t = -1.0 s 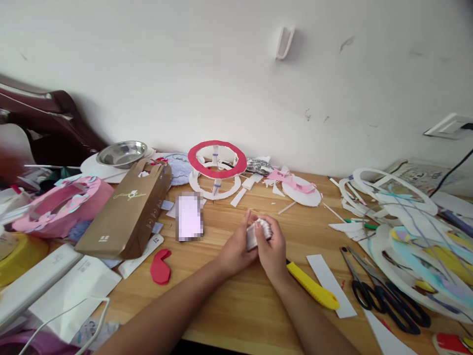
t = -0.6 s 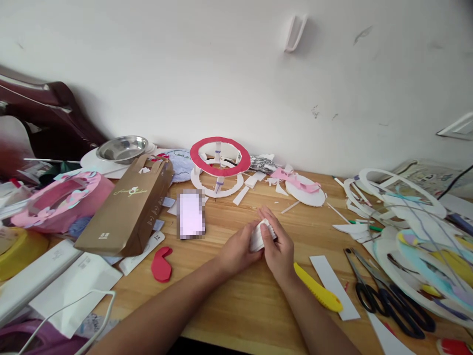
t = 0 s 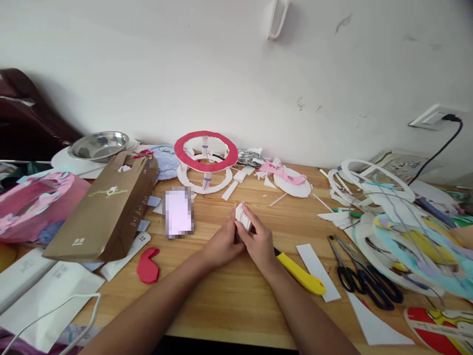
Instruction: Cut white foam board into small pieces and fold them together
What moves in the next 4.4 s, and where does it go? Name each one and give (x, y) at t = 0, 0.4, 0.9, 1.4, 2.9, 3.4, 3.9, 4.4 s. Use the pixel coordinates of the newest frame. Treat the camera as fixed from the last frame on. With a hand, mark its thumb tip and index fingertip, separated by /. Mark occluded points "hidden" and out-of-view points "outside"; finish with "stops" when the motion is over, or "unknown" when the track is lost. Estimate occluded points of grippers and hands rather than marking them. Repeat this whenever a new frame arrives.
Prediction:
stack of white foam board pieces: (243, 218) (243, 216) (242, 218) (241, 222) (243, 234) (249, 225) (254, 226) (254, 230)
left hand: (248, 242)/(248, 218) (240, 226)/(244, 211) (242, 233)/(239, 216) (241, 233)/(238, 216) (245, 249)/(239, 204) (247, 245)/(249, 237) (251, 247)/(253, 226) (254, 251)/(253, 241)
right hand: (239, 224)/(242, 205) (242, 226)/(249, 204) (241, 222)/(242, 211) (241, 225)/(238, 216) (236, 238)/(233, 227) (246, 229)/(252, 207) (256, 222)/(262, 214) (250, 225)/(277, 198)

